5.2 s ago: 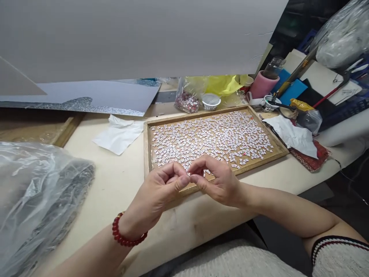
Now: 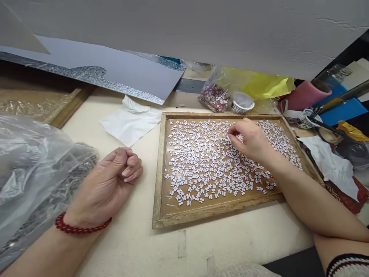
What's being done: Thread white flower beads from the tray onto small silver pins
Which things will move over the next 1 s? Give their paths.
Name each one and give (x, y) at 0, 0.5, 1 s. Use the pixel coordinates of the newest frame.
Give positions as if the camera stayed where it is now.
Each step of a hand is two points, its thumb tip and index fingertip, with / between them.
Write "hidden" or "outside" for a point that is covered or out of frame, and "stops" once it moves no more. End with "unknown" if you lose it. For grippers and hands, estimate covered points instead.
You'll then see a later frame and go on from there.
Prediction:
left hand: (129, 154)/(129, 157) (120, 149)/(125, 159) (130, 153)/(133, 156)

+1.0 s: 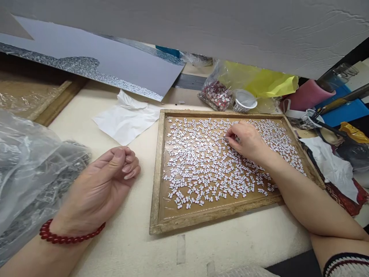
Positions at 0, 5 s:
right hand: (230, 137)/(229, 140) (289, 129)/(288, 129)

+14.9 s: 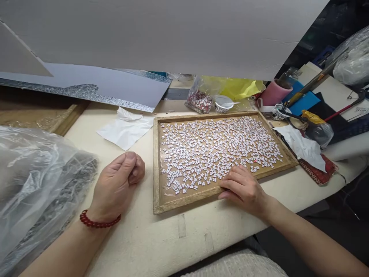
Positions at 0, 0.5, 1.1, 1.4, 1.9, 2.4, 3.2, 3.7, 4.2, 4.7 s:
left hand: (138, 153)/(138, 170) (148, 165)/(147, 175) (164, 183)/(164, 195) (162, 182)/(163, 195) (117, 153)/(129, 179) (134, 157)/(141, 175) (146, 167)/(149, 175) (139, 161)/(146, 171) (137, 163)/(132, 154) (135, 160)/(136, 155)
right hand: (219, 194)/(221, 187) (218, 195)/(221, 191) (166, 191)/(165, 191) (165, 190)/(163, 189) (172, 162)/(171, 165) (172, 166)/(174, 170) (161, 173)/(161, 172) (158, 174)/(156, 177) (164, 175)/(166, 177) (164, 175)/(167, 177)

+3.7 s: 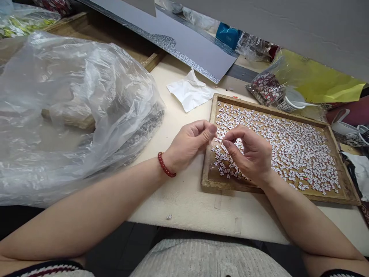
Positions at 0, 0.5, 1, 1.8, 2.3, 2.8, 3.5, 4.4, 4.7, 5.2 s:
left hand: (216, 123)/(213, 135) (201, 125)/(201, 115) (200, 122)/(203, 118) (199, 108)/(223, 120) (204, 115)/(225, 123) (205, 116)/(230, 123) (202, 113)/(222, 121) (218, 134)/(225, 129) stops
right hand: (224, 143)/(224, 145) (216, 147)/(215, 149) (215, 147)/(215, 150) (220, 144)/(218, 143) (214, 146)/(215, 146) (212, 143)/(212, 142) (211, 136)/(212, 140) (222, 123)/(222, 129) (231, 131)/(231, 134) (211, 147)/(214, 149)

